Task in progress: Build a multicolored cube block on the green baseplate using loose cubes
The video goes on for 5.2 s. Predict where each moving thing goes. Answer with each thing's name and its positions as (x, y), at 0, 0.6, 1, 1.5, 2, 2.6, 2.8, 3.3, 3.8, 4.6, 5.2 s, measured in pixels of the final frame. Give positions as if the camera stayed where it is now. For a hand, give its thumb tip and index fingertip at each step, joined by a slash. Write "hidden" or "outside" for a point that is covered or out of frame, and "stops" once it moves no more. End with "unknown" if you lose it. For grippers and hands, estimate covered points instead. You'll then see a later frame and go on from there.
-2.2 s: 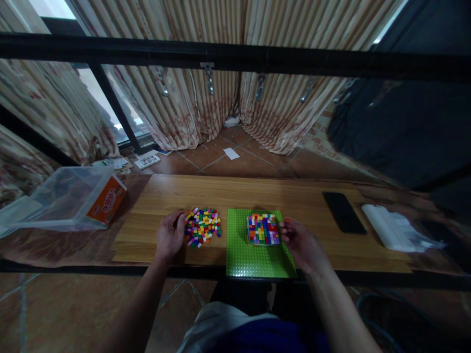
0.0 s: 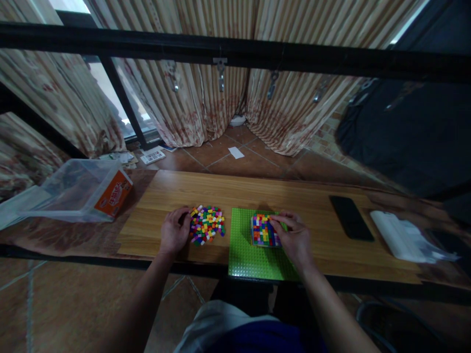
small pink cube: hidden hidden hidden hidden (303, 225) (288, 224) (286, 222) (277, 222) (277, 221) (269, 219) hidden
right hand: (272, 221)/(270, 218) (273, 220)/(270, 219) (270, 219)/(268, 218) (269, 218)/(268, 220) (307, 222)/(309, 223) (295, 224)/(296, 219) (290, 222)/(290, 219) (281, 219)/(279, 219) (279, 221)/(276, 220) (271, 220)/(269, 222) (278, 216)/(278, 213)

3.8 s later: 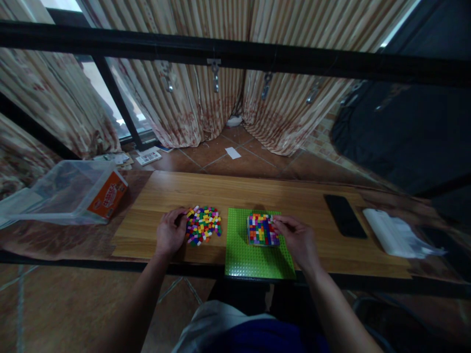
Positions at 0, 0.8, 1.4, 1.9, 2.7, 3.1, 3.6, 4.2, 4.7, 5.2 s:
small dark cube: hidden hidden hidden hidden (219, 234) (216, 233) (218, 230) (274, 219) (271, 216) (277, 214)
right hand: (275, 221)/(272, 219) (267, 219)/(265, 221) (274, 215)/(273, 212) (268, 215)/(265, 215) (249, 223)/(243, 222) (217, 236)/(217, 235) (221, 231)/(215, 234) (278, 222)/(270, 218) (271, 217)/(271, 214) (278, 213)/(277, 213)

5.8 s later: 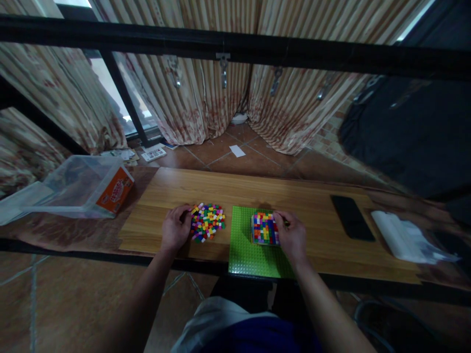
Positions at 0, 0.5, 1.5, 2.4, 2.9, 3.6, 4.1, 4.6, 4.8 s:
small purple cube: hidden hidden (237, 225) (278, 219) (276, 222) (277, 219) hidden hidden hidden
right hand: (276, 214)/(271, 215) (262, 214)/(256, 213) (242, 228)/(234, 228) (282, 220)/(277, 218) (280, 224)/(276, 223) (279, 219)/(277, 219) (277, 218)/(276, 213) (288, 213)/(286, 211) (294, 208)/(292, 207)

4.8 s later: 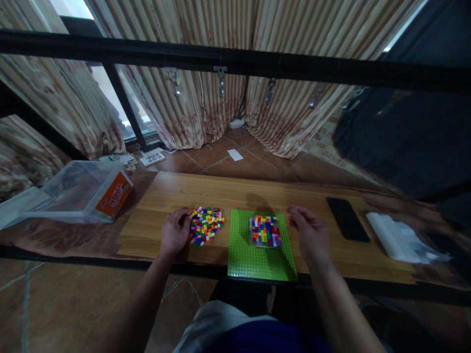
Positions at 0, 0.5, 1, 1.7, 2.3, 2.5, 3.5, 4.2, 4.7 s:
small yellow cube: hidden hidden (224, 221) (281, 223) (279, 221) (282, 220) (274, 218) hidden hidden
right hand: (291, 210)/(289, 210) (228, 222)/(223, 220) (227, 221)/(221, 223) (282, 225)/(281, 226) (280, 223)/(278, 221) (282, 221)/(280, 220) (275, 218)/(272, 219) (261, 250)/(269, 216) (264, 238)/(272, 205)

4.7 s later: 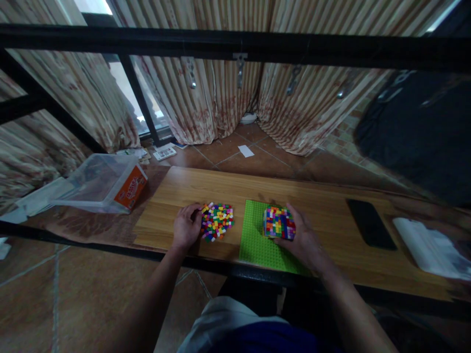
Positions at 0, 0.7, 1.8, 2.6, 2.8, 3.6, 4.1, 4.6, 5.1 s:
small magenta cube: hidden (217, 237) (300, 221) (294, 216) (294, 216) (299, 215) (294, 215) hidden hidden
right hand: (277, 237)/(287, 204) (219, 238)/(217, 241) (300, 220)/(298, 221) (293, 216)/(295, 215) (293, 216)/(296, 214) (300, 214)/(297, 217) (293, 212)/(291, 217) (297, 214)/(295, 213) (208, 246)/(206, 241)

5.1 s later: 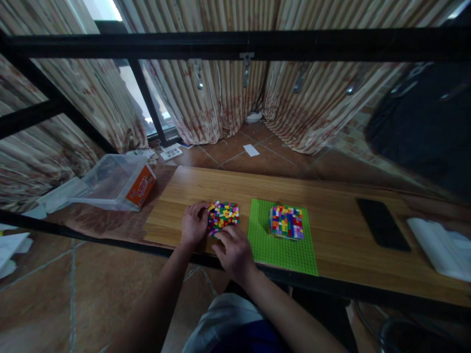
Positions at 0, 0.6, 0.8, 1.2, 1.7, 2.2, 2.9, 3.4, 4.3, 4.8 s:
small blue cube: hidden hidden (231, 222) (234, 225) (222, 221) (219, 220) hidden hidden hidden hidden
small red cube: hidden hidden hidden hidden hidden hidden (234, 217) (264, 222) (300, 212) (302, 207)
left hand: (206, 211)/(209, 207) (206, 211)/(209, 207) (206, 210)/(210, 207) (206, 208)/(207, 206) (220, 225)/(223, 221) (220, 224)/(220, 225) (221, 222)/(221, 221) stops
right hand: (215, 243)/(213, 239) (224, 230)/(224, 231) (232, 226)/(227, 226) (238, 218)/(234, 218) (222, 221)/(222, 218) (222, 220)/(217, 217) (238, 223)/(229, 222) (268, 224)/(261, 223) (302, 215)/(294, 211) (303, 208)/(301, 207)

